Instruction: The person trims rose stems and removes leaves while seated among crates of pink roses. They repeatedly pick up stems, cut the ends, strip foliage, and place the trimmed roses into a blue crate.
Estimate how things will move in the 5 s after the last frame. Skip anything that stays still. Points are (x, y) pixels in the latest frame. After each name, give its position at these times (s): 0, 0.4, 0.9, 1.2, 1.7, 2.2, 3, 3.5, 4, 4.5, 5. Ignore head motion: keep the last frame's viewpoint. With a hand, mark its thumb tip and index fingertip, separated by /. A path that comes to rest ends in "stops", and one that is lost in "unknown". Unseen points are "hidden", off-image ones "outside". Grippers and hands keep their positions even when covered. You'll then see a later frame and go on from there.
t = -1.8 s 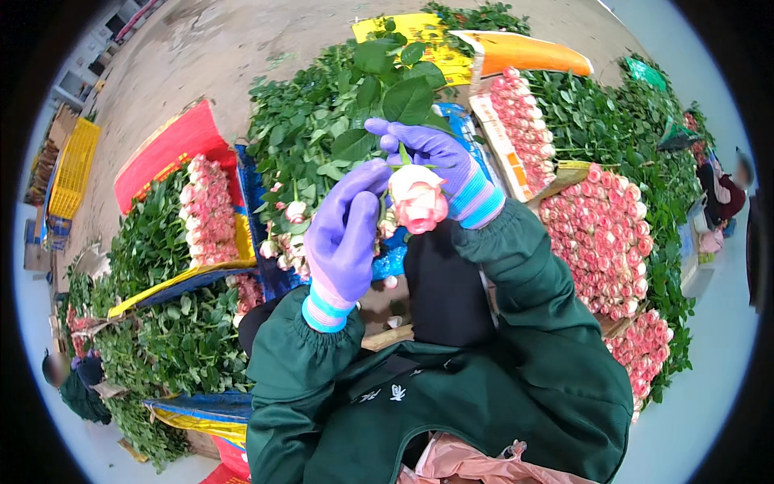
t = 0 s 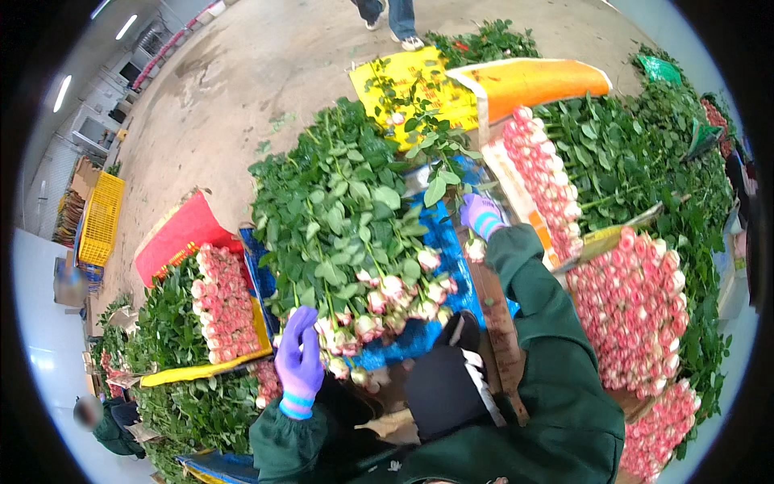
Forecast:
pink and white rose with leafy stem: (450, 175) (418, 149) (457, 169) (482, 246) (481, 262) (480, 264) (635, 295) (718, 299) hidden hidden hidden
left hand: (305, 332)/(299, 313) (257, 331)/(254, 316) (253, 333)/(250, 316) (256, 334)/(252, 314) (257, 326)/(253, 308) (262, 321)/(258, 304) (288, 292)/(287, 274) (262, 298)/(261, 281) (276, 292)/(274, 276) (261, 297)/(259, 279) (242, 313)/(240, 295)
right hand: (463, 212)/(465, 207) (431, 170)/(436, 167) (468, 205)/(472, 199) (503, 300)/(504, 290) (500, 312)/(501, 308) (497, 314)/(497, 313) (586, 388)/(587, 382) (690, 299)/(687, 301) (702, 306)/(708, 305) (483, 307)/(471, 282) (349, 330)/(335, 317)

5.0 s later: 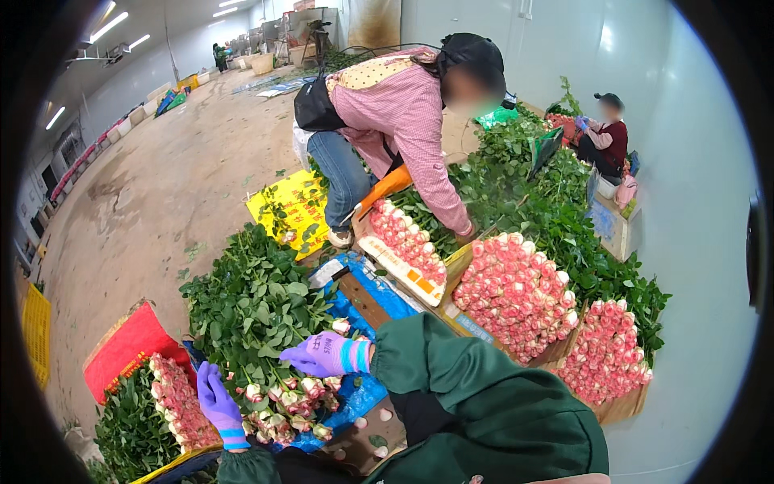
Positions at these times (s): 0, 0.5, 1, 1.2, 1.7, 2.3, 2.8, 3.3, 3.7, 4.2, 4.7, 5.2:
bunch of pink and white roses: hidden hidden hidden hidden hidden hidden (316, 303) (316, 303) (316, 294) (260, 282) (255, 330) hidden
pink and white rose with leafy stem: hidden hidden hidden hidden hidden hidden hidden hidden hidden hidden (248, 338) (209, 310)
left hand: (212, 377)/(207, 364) (208, 379)/(205, 368) (202, 383)/(203, 370) (198, 393)/(194, 376) (192, 406)/(207, 393) (190, 417)/(203, 406) (164, 393)/(171, 379) (166, 373)/(175, 359) (166, 371)/(177, 360) (157, 382)/(164, 369) (149, 393)/(157, 377) (156, 387)/(164, 371)
right hand: (300, 362)/(287, 356) (308, 349)/(298, 341) (316, 358)/(310, 353) (334, 420)/(329, 413) (368, 459)/(360, 425) (370, 471)/(362, 457) (296, 328)/(309, 294) (288, 321)/(307, 286) (299, 305)/(310, 282) (237, 274)/(236, 283) (242, 339)/(255, 317) (224, 308)/(232, 320)

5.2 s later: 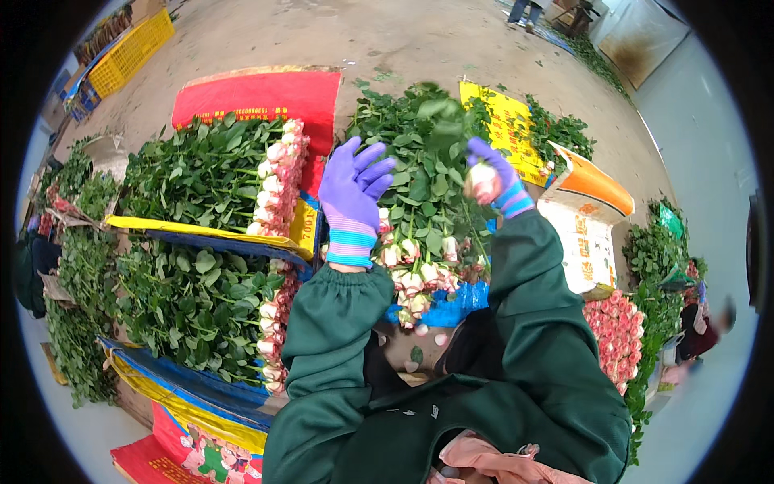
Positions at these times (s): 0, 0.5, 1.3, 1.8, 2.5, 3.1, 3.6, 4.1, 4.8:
pink and white rose with leafy stem: (460, 139) (471, 226) (573, 265) (528, 273) (507, 288) (501, 288) (607, 304) (638, 378) hidden
left hand: (350, 148)/(365, 141) (350, 164)/(359, 160) (546, 327)/(555, 299) (458, 281)/(454, 269) (453, 289)/(448, 281) (451, 289)/(444, 281) (471, 273)/(462, 258) (485, 271)/(477, 257) (449, 270)/(448, 259)
right hand: (478, 153)/(470, 167) (431, 315)/(433, 302) (572, 292)/(565, 260) (521, 330)/(523, 318) (508, 327)/(507, 324) (498, 330)/(498, 329) (602, 343)/(603, 331) (628, 386)/(627, 385) (521, 271)/(520, 262)

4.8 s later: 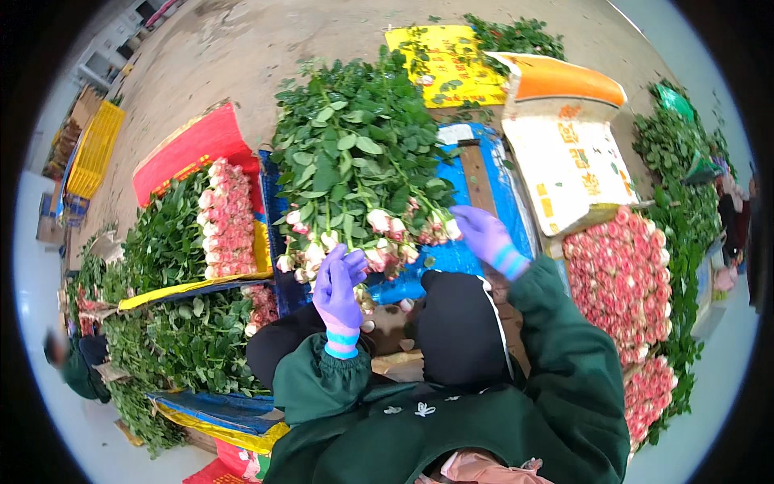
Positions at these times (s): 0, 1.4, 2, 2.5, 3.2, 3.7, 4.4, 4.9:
pink and white rose with leafy stem: hidden (424, 148) (514, 162) (496, 212) (495, 226) (491, 226) (597, 140) (578, 138)
left hand: (337, 261)/(345, 247) (343, 263)/(351, 252) (355, 266)/(359, 253) (352, 273)/(354, 262) (353, 282)/(353, 272) (357, 286)/(357, 275) (396, 278)/(398, 269) (420, 286)/(420, 283)
right hand: (466, 218)/(464, 207) (450, 157)/(435, 156) (515, 207)/(506, 197) (505, 271)/(508, 266) (497, 278)/(501, 278) (489, 279)/(490, 280) (564, 159)/(564, 159) (562, 147)/(559, 147)

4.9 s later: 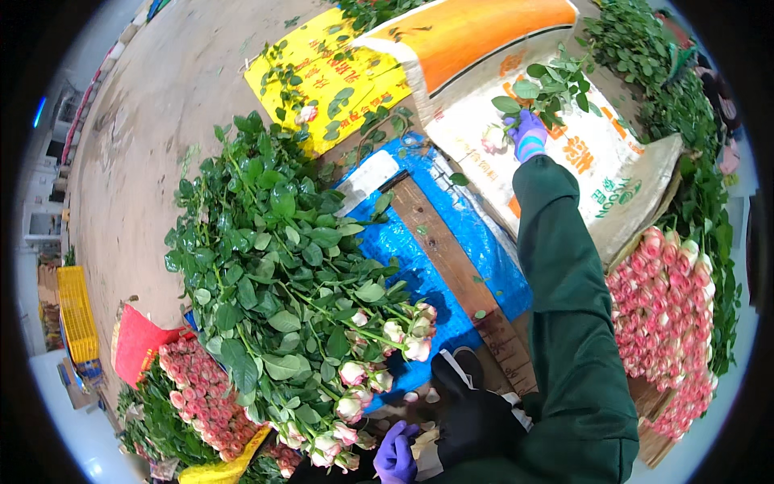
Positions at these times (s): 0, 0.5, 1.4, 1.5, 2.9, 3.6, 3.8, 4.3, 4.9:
pink and white rose with leafy stem: (542, 99) (524, 95) stops
pink and white rose with leafy stem: hidden hidden (257, 407) (243, 410) outside (459, 262) (469, 264) (460, 264) (472, 273)
left hand: (401, 435)/(402, 422) (398, 439)/(398, 426) (405, 468)/(406, 452) (405, 469)/(406, 453) outside (370, 469)/(361, 452) (383, 462)/(377, 448) (409, 462)/(403, 448) (409, 461)/(395, 446)
right hand: (520, 113)/(516, 113) (503, 113)/(504, 113) (289, 372)/(295, 359) (279, 369)/(287, 360) (319, 417)/(314, 412) (485, 299)/(493, 287) (500, 323)/(507, 311) (497, 325)/(503, 320) (496, 321)/(502, 310)

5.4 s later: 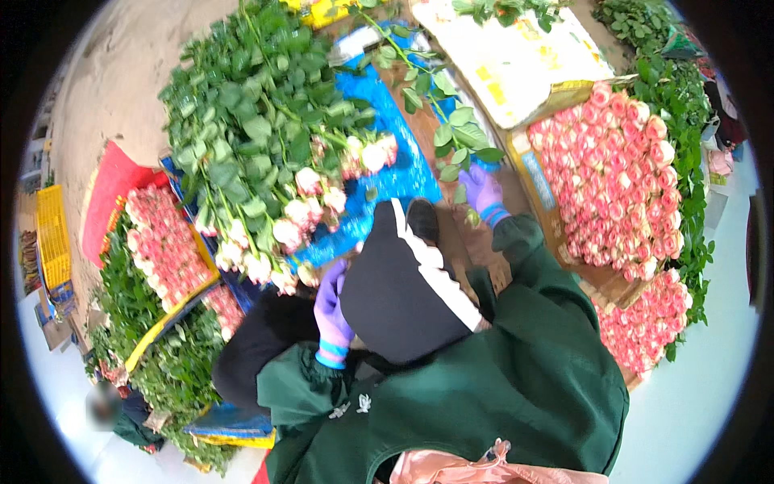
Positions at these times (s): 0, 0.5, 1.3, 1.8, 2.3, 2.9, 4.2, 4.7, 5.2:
pink and white rose with leafy stem: (438, 109) (520, 2) (499, 13) (512, 14) stops
pink and white rose with leafy stem: hidden hidden hidden (236, 191) (232, 165) (231, 126) (253, 136) (417, 83) (435, 120)
left hand: (351, 287)/(345, 269) (364, 267)/(367, 257) (376, 259)/(373, 247) (368, 272)/(365, 257) (368, 270)/(367, 254) (359, 268)/(369, 256) (332, 214)/(300, 168) (307, 268)/(289, 248) (310, 272)/(298, 252)
right hand: (461, 173)/(466, 166) (497, 14)/(512, 7) (483, 13)/(496, 13) (207, 194)/(236, 183) (215, 184)/(231, 187) (277, 164)/(278, 166) (322, 216)/(258, 186) (452, 154)/(456, 143) (462, 182)/(469, 174)

